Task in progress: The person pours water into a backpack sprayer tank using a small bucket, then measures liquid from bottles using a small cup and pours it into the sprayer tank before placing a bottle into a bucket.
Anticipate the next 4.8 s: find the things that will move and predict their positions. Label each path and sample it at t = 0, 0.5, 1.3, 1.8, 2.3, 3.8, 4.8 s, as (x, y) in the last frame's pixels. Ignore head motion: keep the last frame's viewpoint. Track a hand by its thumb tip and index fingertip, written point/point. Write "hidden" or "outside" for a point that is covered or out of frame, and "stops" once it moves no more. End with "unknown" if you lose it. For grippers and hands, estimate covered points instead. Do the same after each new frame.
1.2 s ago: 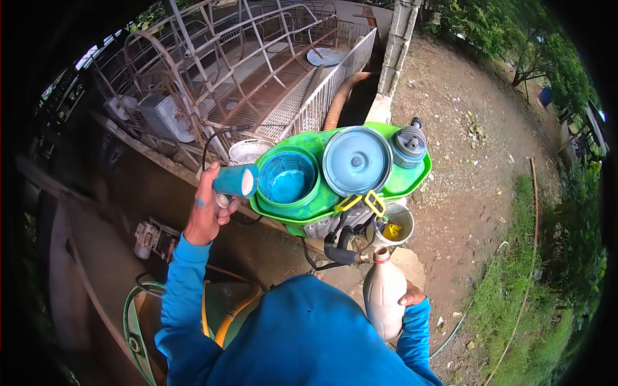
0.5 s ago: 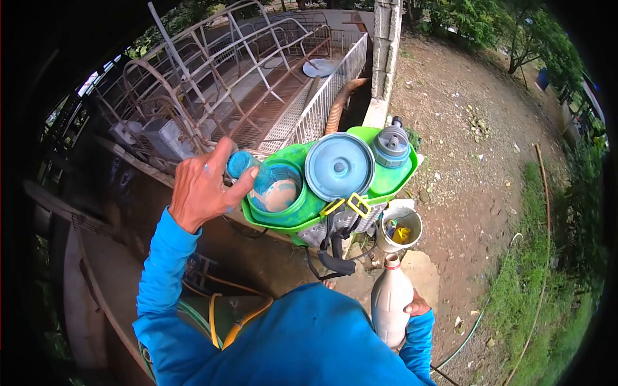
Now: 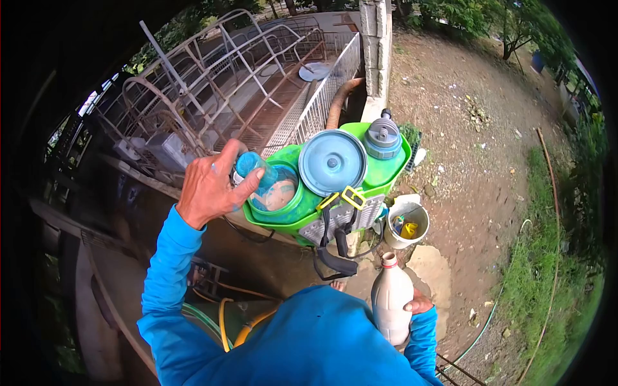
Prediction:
small blue measuring cup: (255, 171) (263, 186) (277, 189) stops
beige plastic bottle: (392, 300) (390, 306) (381, 322) (391, 329) (393, 337) (410, 341) (414, 346)
small dark bottle cap: hidden hidden (356, 276) (400, 290) (404, 299) (406, 301) (408, 306)
left hand: (262, 171)/(239, 158) (267, 187)/(247, 176) (346, 249)/(371, 270) (401, 285)/(405, 279) (401, 299)/(412, 288) (411, 298)/(401, 296) (417, 301)/(402, 298)
right hand: (408, 308)/(388, 280) (404, 315)/(385, 285) (388, 331)/(374, 305) (398, 332)/(387, 313) (402, 339)/(390, 322) (415, 343)/(402, 327) (418, 351)/(409, 331)

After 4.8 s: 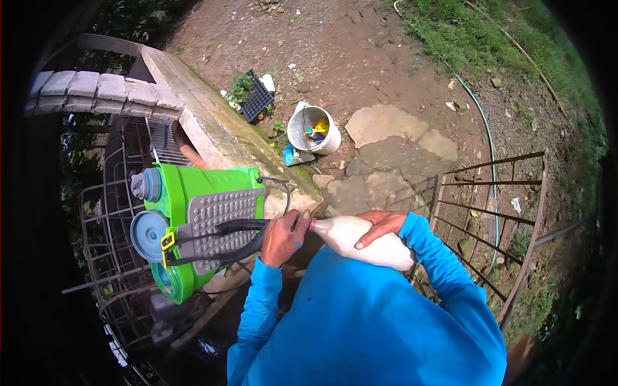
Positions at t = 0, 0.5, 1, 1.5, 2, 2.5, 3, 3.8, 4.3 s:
beige plastic bottle: (364, 242) (366, 233) (336, 199) (326, 132) (408, 102) (415, 100) (359, 94) (301, 103) (308, 129)
small dark bottle cap: (308, 224) hidden hidden hidden hidden hidden (327, 88) (308, 109) (309, 132)
left hand: (305, 215)/(298, 224) (316, 208)/(308, 220) (286, 165)/(288, 181) (270, 96)/(271, 111) (357, 59)/(346, 75) (374, 69)/(358, 74) (333, 85)/(326, 88) (311, 109)/(305, 106) (312, 131)/(307, 131)
right hand: (361, 249)/(347, 233) (364, 241)/(353, 221) (325, 208)/(326, 189) (320, 127)/(311, 126) (408, 96)/(382, 106) (420, 90)/(387, 117) (371, 97)/(357, 106) (324, 116)/(324, 102) (360, 128)/(368, 132)

